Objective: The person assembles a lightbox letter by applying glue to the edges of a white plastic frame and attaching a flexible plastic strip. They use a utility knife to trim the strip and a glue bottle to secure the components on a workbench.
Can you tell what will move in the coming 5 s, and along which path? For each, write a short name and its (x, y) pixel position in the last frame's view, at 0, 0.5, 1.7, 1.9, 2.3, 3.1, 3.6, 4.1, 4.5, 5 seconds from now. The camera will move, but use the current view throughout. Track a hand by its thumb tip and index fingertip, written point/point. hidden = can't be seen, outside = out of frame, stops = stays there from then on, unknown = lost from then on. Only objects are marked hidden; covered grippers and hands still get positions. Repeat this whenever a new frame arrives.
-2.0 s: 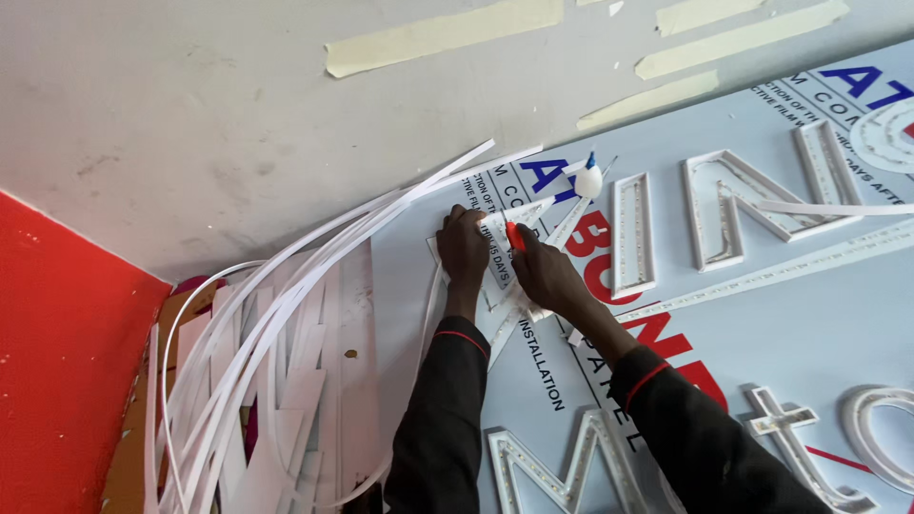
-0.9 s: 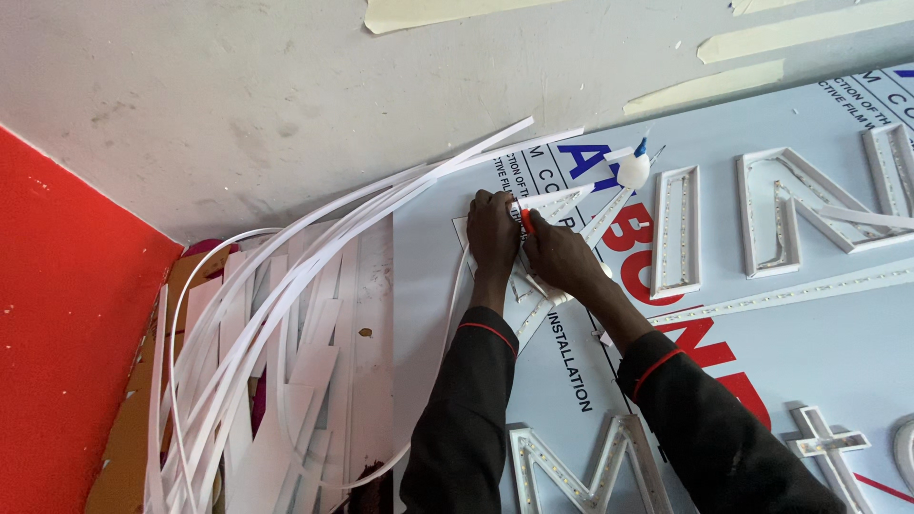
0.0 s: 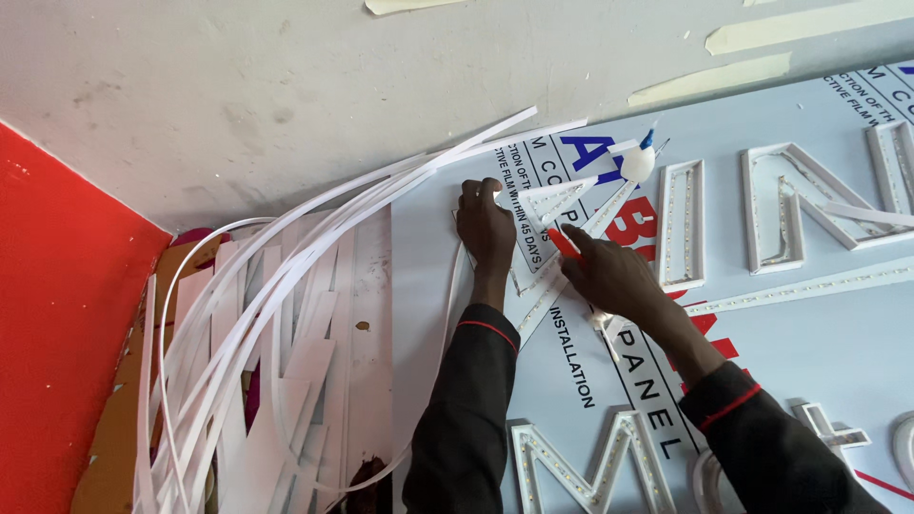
orange utility knife: (568, 248) (596, 297) (600, 296) (600, 296) (648, 267) (762, 314) stops
white glue bottle with blue nozzle: (638, 161) (638, 161) (635, 176) stops
long flexible white plastic strip: (400, 457) (394, 453) (488, 273) (501, 273) (516, 281) (564, 427) (562, 424) (563, 428) (566, 425) (568, 421)
left hand: (490, 203)/(498, 191) (506, 205)/(518, 194) (500, 207)/(501, 191) (520, 203)/(520, 192) (541, 189)/(549, 161) (520, 199)/(522, 184) (507, 208)/(503, 176) (507, 205)/(513, 178) stops
right hand: (567, 265)/(567, 230) (594, 283)/(590, 261) (633, 193)/(656, 156) (609, 223)/(626, 194) (651, 296)/(658, 254) (543, 243)/(534, 225) stops

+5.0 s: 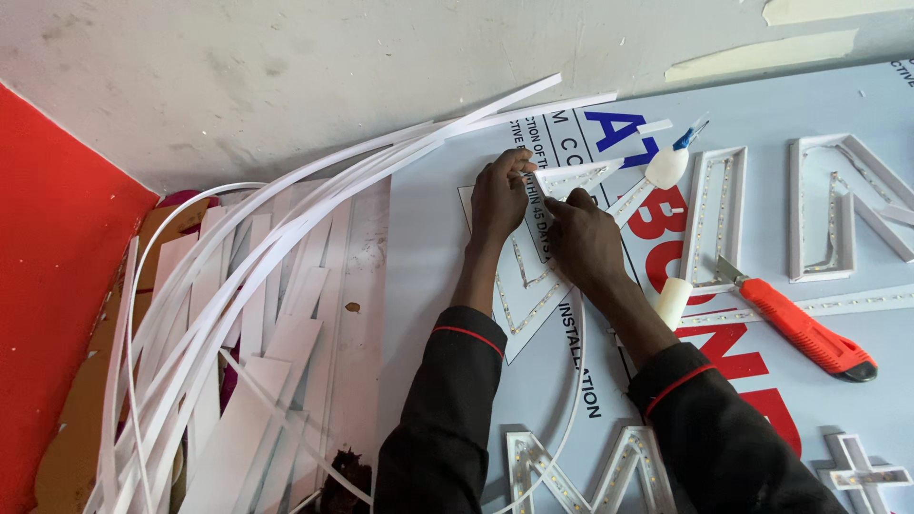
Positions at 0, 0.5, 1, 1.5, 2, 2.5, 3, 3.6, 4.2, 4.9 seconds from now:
white glue bottle with blue nozzle: (668, 164) (668, 164) (668, 164) (668, 164) (668, 164) (668, 164) (668, 164) (668, 164) (668, 164) (624, 160)
long flexible white plastic strip: (570, 423) (571, 423) (571, 423) (573, 424) (577, 423) (576, 422) (578, 420) (578, 419) (571, 414) (556, 404)
left hand: (518, 180)/(532, 159) (519, 179)/(532, 157) (523, 175)/(534, 158) (531, 174)/(536, 160) (534, 175)/(535, 161) (535, 176)/(538, 169) (532, 176)/(539, 171) (544, 190)/(542, 176) (544, 188)/(541, 173) (550, 193)/(544, 176)
right hand: (555, 224)/(544, 204) (555, 223)/(544, 204) (555, 223)/(543, 203) (556, 223)/(543, 205) (556, 226)/(548, 205) (563, 220)/(549, 203) (564, 217)/(548, 201) (565, 215)/(548, 201) (665, 173)/(729, 124) (611, 162)/(618, 152)

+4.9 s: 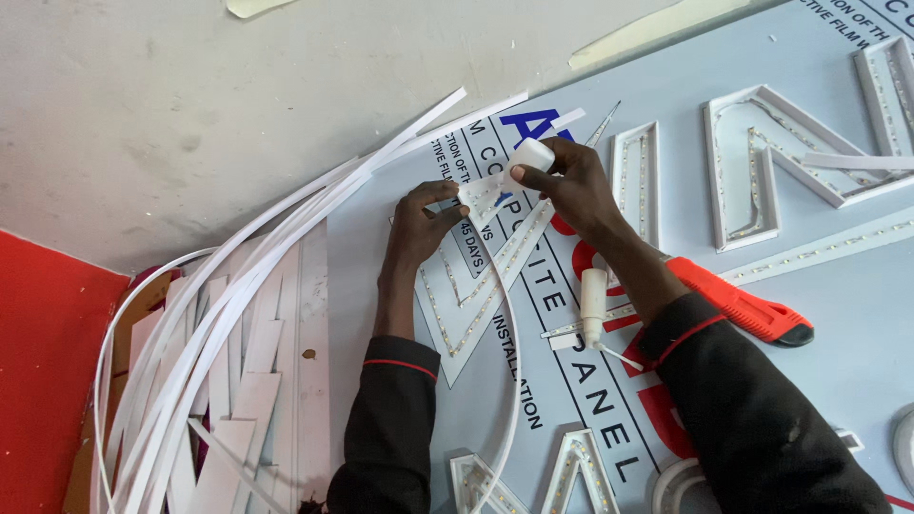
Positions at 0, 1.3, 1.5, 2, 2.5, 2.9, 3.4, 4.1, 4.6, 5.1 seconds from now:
white glue bottle with blue nozzle: (527, 163) (515, 177) (512, 179) (510, 185) (512, 185) (512, 176) (511, 181) (515, 176) (528, 167) (570, 158)
left hand: (470, 207)/(463, 191) (470, 206)/(462, 188) (470, 206)/(461, 188) (472, 207)/(460, 188) (472, 207)/(461, 188) (468, 207)/(442, 169) stops
right hand: (509, 170)/(519, 156) (497, 185)/(508, 172) (496, 189)/(507, 175) (498, 194)/(509, 177) (497, 193)/(510, 181) (497, 184)/(515, 173) (495, 191)/(509, 174) (503, 186)/(520, 173) (516, 186)/(526, 154) (565, 167)/(584, 140)

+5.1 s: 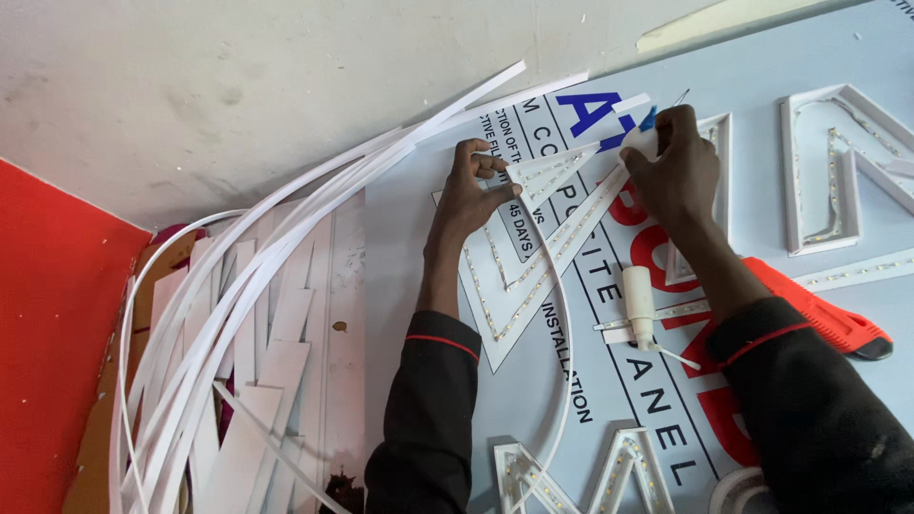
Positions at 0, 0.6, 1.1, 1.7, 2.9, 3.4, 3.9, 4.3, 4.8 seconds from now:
orange utility knife: (811, 306) (811, 306) (811, 306) (811, 306) (811, 306) (811, 306) (811, 306) (811, 306) (785, 251)
cream spray bottle with thin spout: (638, 303) (638, 303) (615, 377) (618, 206) (596, 210) (629, 326) stops
long flexible white plastic strip: (563, 410) (567, 409) (564, 389) (564, 398) (574, 392) (571, 395) (566, 404) (558, 404) (554, 403)
left hand: (516, 192)/(488, 148) (516, 190)/(484, 145) (512, 192)/(488, 149) (516, 191)/(489, 148) (510, 178)/(484, 138) (512, 192)/(494, 149) (518, 198)/(505, 162) (505, 184)/(502, 163) (525, 242)/(503, 218)
right hand: (629, 154)/(655, 126) (684, 244)/(639, 228) (655, 375)/(587, 347) (599, 212)/(594, 198) (561, 202)/(584, 216) (589, 267)/(622, 282) (659, 216)/(676, 240) (725, 245)/(724, 249) (764, 262)/(758, 231)

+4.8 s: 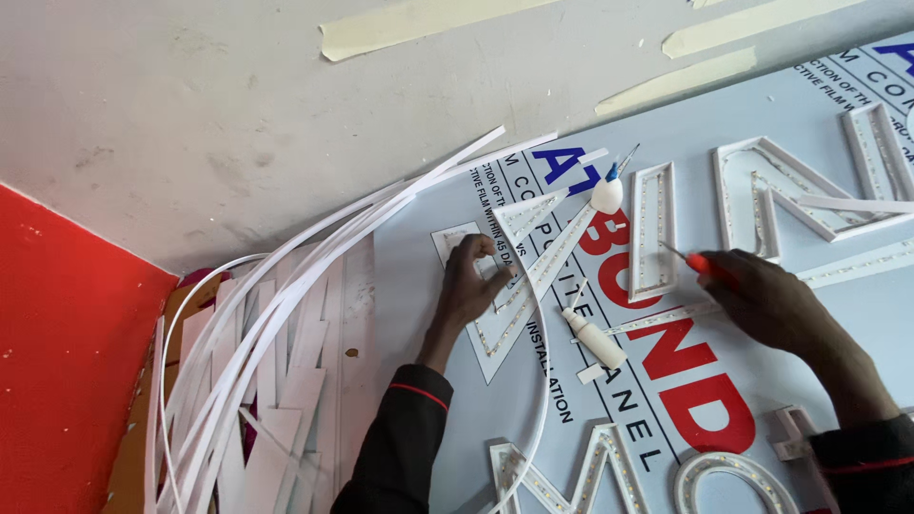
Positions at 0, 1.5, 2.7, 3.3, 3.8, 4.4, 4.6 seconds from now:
orange utility knife: (714, 271) (592, 219) (576, 200) (564, 200) (577, 202) (651, 240) (654, 239)
long flexible white plastic strip: (543, 413) (543, 414) (548, 394) (549, 395) (551, 394) (543, 415) (539, 416)
left hand: (511, 273)/(492, 254) (533, 279)/(524, 263) (522, 291)/(530, 272) (522, 292)/(528, 271) (520, 293)/(526, 270) (511, 284)/(513, 276) (504, 281)/(508, 266)
right hand: (707, 283)/(702, 258) (562, 248)/(532, 226) (547, 243)/(525, 236) (545, 242)/(523, 236) (550, 247)/(524, 239) (596, 262)/(576, 259) (595, 264)/(581, 261)

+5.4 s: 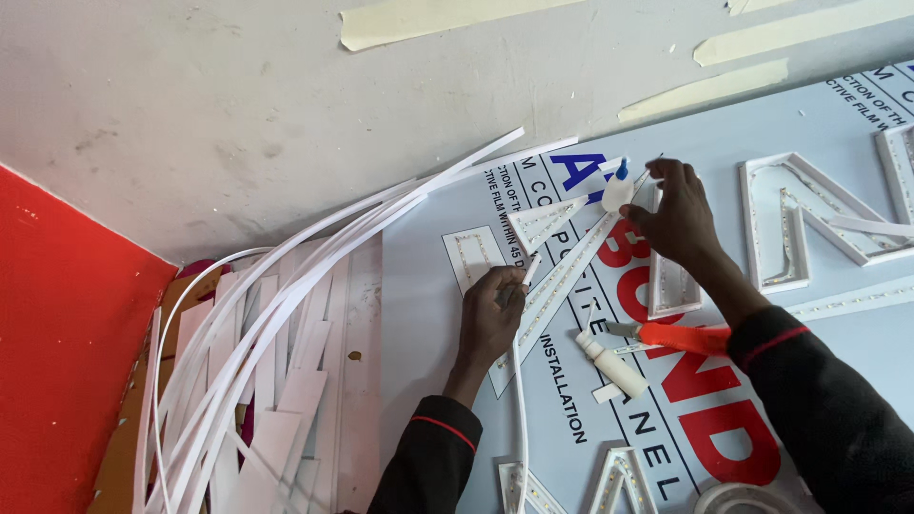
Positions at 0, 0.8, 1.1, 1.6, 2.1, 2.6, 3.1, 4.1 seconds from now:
orange utility knife: (683, 338) (683, 338) (683, 338) (660, 318) (639, 327) (682, 300) (650, 328) (652, 329)
white glue bottle with blue nozzle: (618, 191) (590, 257) (568, 312) (556, 352) (554, 362) (560, 371) stops
long flexible white plastic strip: (524, 435) (566, 413) (564, 415) (321, 294) stops
left hand: (521, 287)/(525, 277) (591, 263)/(582, 242) (565, 283)/(572, 263) (557, 324)/(571, 292) (560, 330)/(587, 304) (569, 340)/(601, 316) (571, 341)/(593, 303) (575, 345)/(598, 302)
right hand: (629, 213)/(651, 172) (594, 276)/(588, 229) (657, 326)/(643, 273) (659, 338)/(650, 306) (636, 343)/(634, 312) (671, 320)/(680, 294) (645, 339)/(643, 312) (645, 341)/(642, 314)

